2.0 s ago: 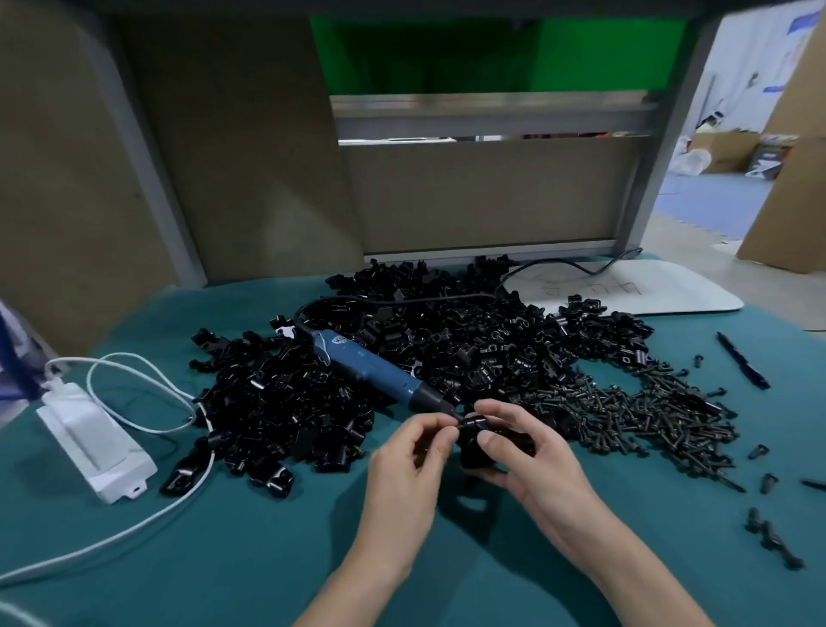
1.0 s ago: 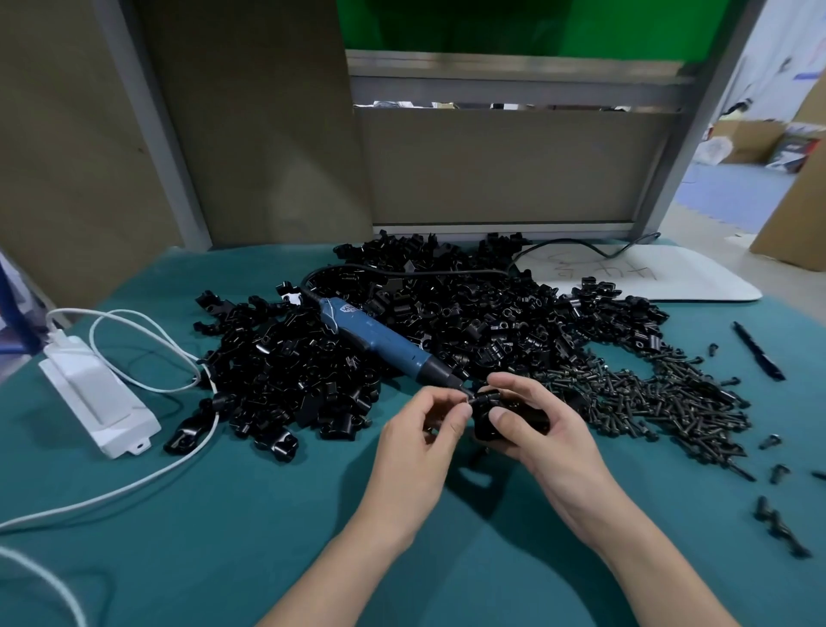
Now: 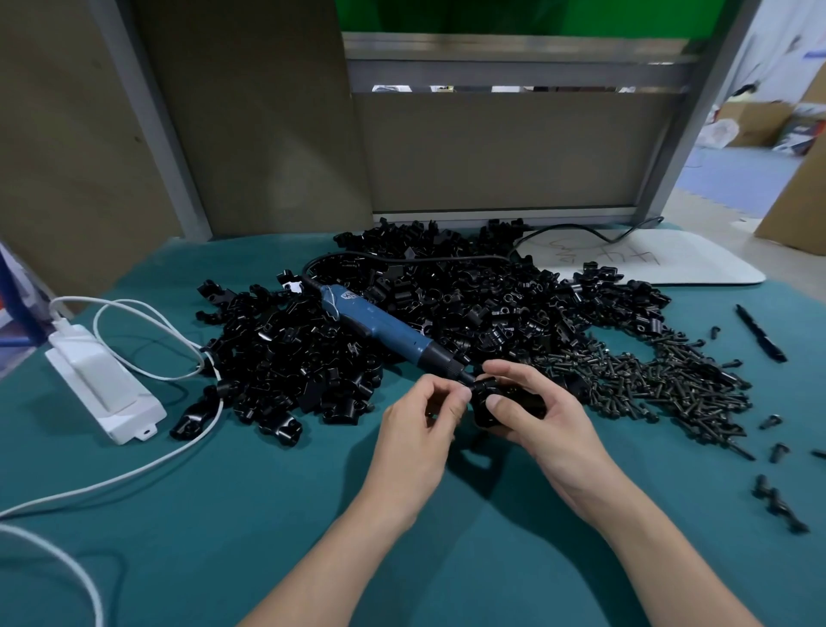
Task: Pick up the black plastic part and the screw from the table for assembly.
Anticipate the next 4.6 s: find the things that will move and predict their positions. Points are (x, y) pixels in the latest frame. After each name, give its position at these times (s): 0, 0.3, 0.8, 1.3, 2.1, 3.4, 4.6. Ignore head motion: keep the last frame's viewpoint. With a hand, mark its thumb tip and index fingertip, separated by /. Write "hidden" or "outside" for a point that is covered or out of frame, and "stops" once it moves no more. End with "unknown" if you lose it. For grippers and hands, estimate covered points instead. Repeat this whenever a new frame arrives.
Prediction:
black plastic clamp assembly: (502, 402) (504, 405) (502, 407) (500, 408) (740, 386) (507, 397) (504, 397)
left hand: (467, 385)/(474, 394) (470, 392)/(470, 390) (468, 387)/(477, 398) (467, 392)/(471, 394) (635, 405)/(621, 382) (486, 408)/(490, 404) (487, 406)/(483, 415)
right hand: (487, 400)/(483, 368) (489, 399)/(483, 370) (490, 397)/(481, 363) (493, 398)/(478, 368) (757, 372)/(752, 365) (510, 387)/(504, 355) (508, 387)/(501, 358)

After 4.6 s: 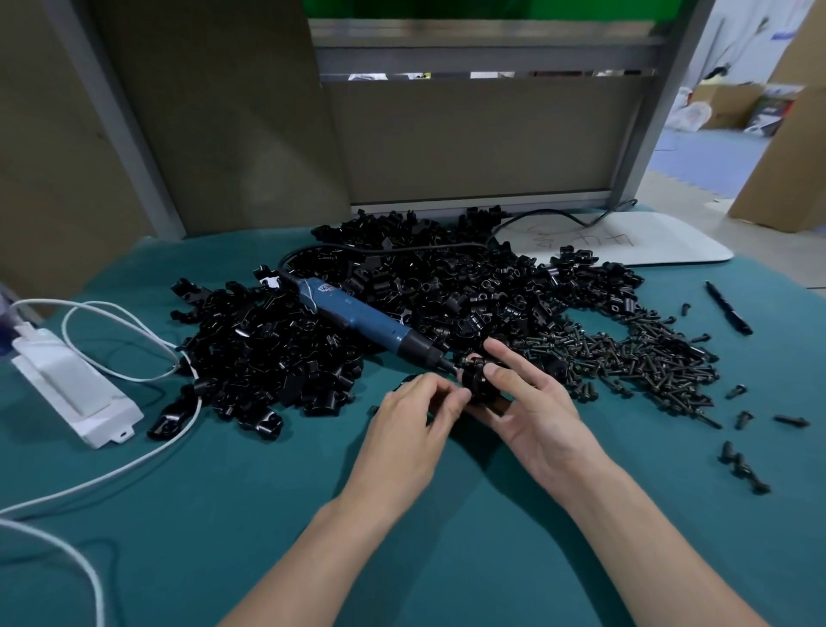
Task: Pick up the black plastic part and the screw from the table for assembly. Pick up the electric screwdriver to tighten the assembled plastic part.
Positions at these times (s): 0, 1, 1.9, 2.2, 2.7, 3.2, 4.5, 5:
black plastic clamp assembly: (481, 380) (483, 386) (483, 384) (484, 384) (516, 360) (549, 356) (538, 348) (546, 346)
blue electric screwdriver: (369, 322) (369, 322) (369, 322) (369, 322) (373, 323) (382, 297) (382, 293) (393, 303)
left hand: (464, 389)/(462, 399) (465, 397)/(463, 394) (467, 399)/(464, 395) (463, 391)/(457, 406) (406, 318)/(360, 320) (407, 294)/(395, 291) (411, 265)/(407, 276) (419, 274)/(418, 290)
right hand: (484, 370)/(478, 342) (481, 373)/(474, 344) (481, 375)/(475, 342) (479, 376)/(473, 344) (522, 351)/(521, 327) (550, 345)/(549, 329) (534, 336)/(543, 320) (539, 336)/(552, 321)

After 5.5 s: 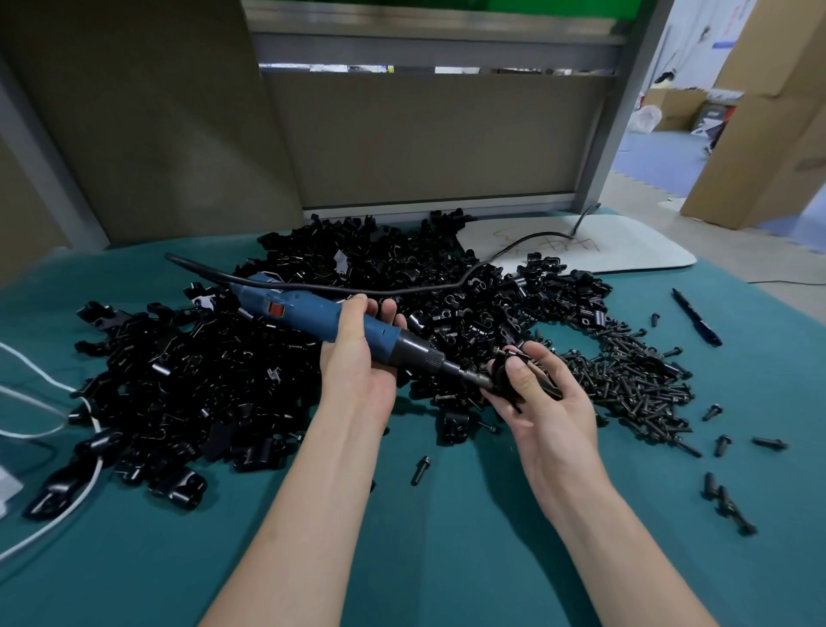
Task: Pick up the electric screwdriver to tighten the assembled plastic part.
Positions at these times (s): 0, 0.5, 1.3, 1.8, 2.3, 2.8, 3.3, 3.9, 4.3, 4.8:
black plastic clamp assembly: (514, 376) (515, 379) (516, 369) (531, 365) (510, 373) stops
blue electric screwdriver: (343, 324) (346, 317) (336, 340) (319, 332) (319, 335) (318, 335) (319, 335) (324, 334) (326, 332) (332, 335)
left hand: (378, 296)/(371, 302) (383, 289)/(380, 293) (358, 304)/(355, 317) (336, 293)/(330, 307) (337, 298)/(332, 312) (341, 299)/(334, 311) (345, 299)/(342, 308) (351, 302)/(344, 310) (354, 303)/(349, 309) (336, 298)/(333, 313)
right hand: (508, 365)/(520, 348) (516, 363)/(522, 349) (492, 353)/(495, 337) (528, 357)/(535, 340) (494, 363)/(503, 336) (486, 359)/(493, 336) (492, 365)/(494, 339) (491, 367)/(493, 342) (492, 369)/(494, 343) (482, 368)/(485, 338)

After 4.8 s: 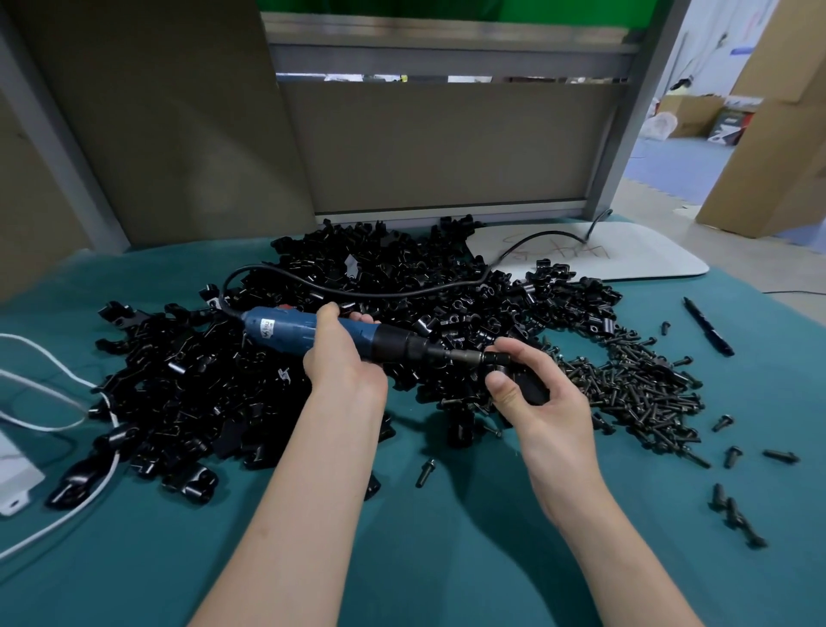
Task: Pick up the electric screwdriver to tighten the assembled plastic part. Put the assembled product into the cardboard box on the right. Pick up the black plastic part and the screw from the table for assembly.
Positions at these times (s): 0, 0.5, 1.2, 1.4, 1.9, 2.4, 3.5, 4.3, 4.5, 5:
black plastic clamp assembly: (512, 378) (522, 386) (548, 471) (729, 549) hidden hidden hidden hidden hidden hidden
black plastic clamp half: hidden hidden hidden hidden hidden hidden (228, 378) (308, 411) (297, 404) (335, 405)
black plastic clamp half: hidden hidden hidden hidden hidden hidden (477, 359) (395, 425) (415, 409) (398, 410)
left hand: (346, 301)/(342, 316) (351, 318)/(335, 319) (560, 467)/(536, 444) (751, 546)/(709, 524) outside (285, 469)/(244, 424) (236, 396)/(240, 371) (320, 412)/(317, 395) (292, 409)/(291, 393) (334, 425)/(332, 381)
right hand: (487, 372)/(491, 342) (516, 369)/(518, 348) (569, 445)/(551, 426) (752, 513)/(742, 509) outside (498, 449)/(507, 398) (490, 348)/(474, 339) (394, 414)/(393, 367) (428, 392)/(414, 366) (406, 413)/(405, 394)

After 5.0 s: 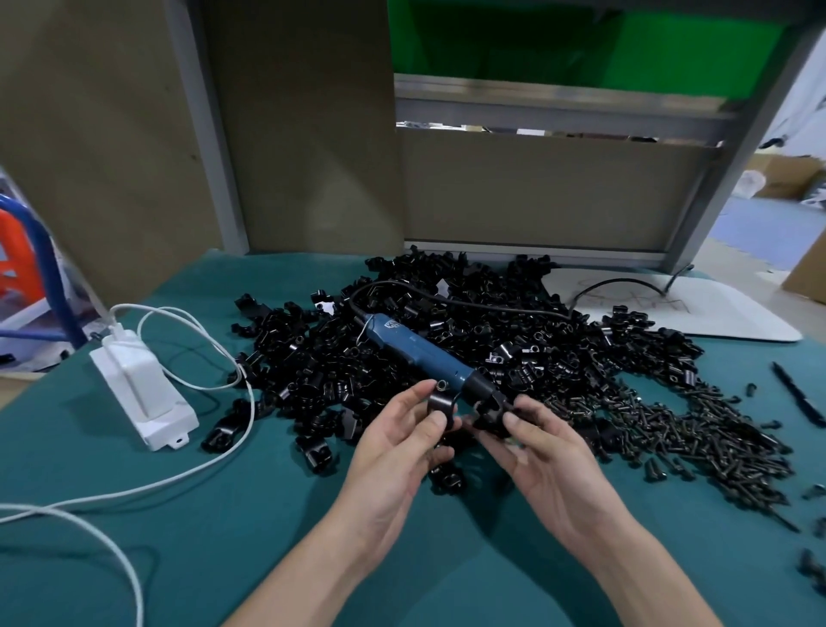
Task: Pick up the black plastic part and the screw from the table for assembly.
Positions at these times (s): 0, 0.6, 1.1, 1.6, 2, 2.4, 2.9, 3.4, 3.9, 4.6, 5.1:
black plastic clamp half: (443, 403) (464, 430) (470, 434) (462, 414) (466, 423) (471, 426) (663, 394) (694, 415) (540, 452) (506, 464) (504, 469)
black plastic clamp half: (494, 418) (478, 431) (482, 429) (475, 412) (479, 419) (484, 422) (676, 396) (707, 423) (555, 451) (525, 461) (523, 468)
left hand: (444, 419)/(438, 383) (456, 429)/(461, 409) (485, 452)/(480, 413) (470, 434)/(461, 399) (478, 444)/(472, 407) (483, 450)/(471, 412) (523, 428)/(519, 405) (586, 413)/(576, 414) (472, 433)/(480, 419) (482, 439)/(483, 421) (480, 430)/(481, 444)
right hand: (504, 421)/(501, 406) (485, 425)/(473, 393) (487, 419)/(480, 385) (485, 421)/(472, 386) (484, 417)/(467, 391) (486, 412)/(470, 393) (697, 383)/(650, 367) (733, 409)/(683, 389) (550, 421)/(532, 410) (506, 455)/(492, 435) (501, 464)/(489, 440)

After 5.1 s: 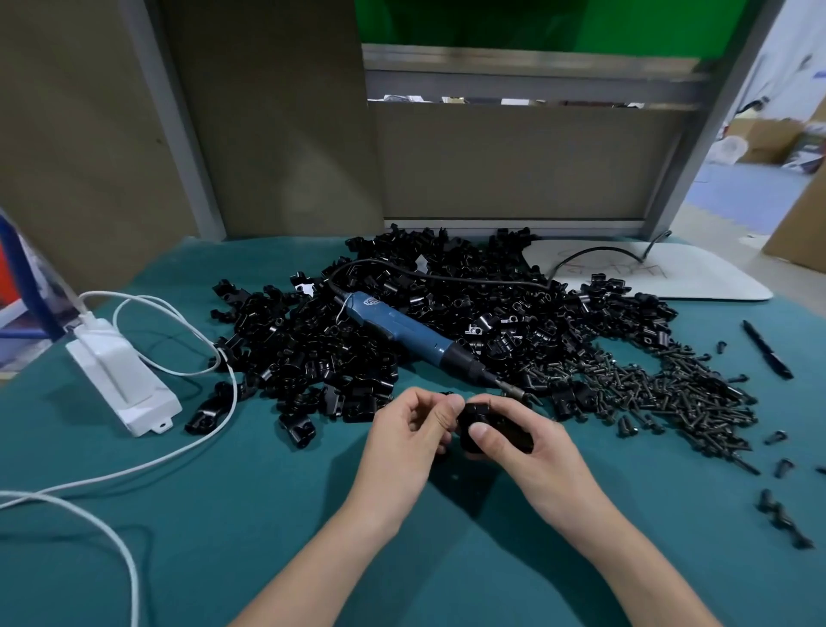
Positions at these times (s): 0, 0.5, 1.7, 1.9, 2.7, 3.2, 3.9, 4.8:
black plastic clamp half: (479, 430) (481, 427) (483, 425) (482, 426) (686, 371) (723, 389) (512, 403) (503, 403)
black plastic clamp half: (497, 428) (499, 425) (501, 422) (501, 423) (696, 376) (734, 395) (525, 403) (515, 402)
dark metal screw: (454, 403) (429, 407) (458, 403) hidden hidden hidden hidden hidden
left hand: (456, 396)/(458, 410) (459, 395)/(456, 391) (463, 397)/(466, 403) (459, 397)/(467, 419) (568, 380)/(565, 369) (655, 371)/(644, 374) (489, 405)/(497, 398) (503, 410)/(490, 393)
right hand: (475, 426)/(465, 404) (477, 418)/(466, 398) (481, 419)/(471, 397) (479, 423)/(466, 403) (719, 364)/(681, 346) (755, 382)/(730, 366) (526, 381)/(496, 380) (514, 383)/(487, 374)

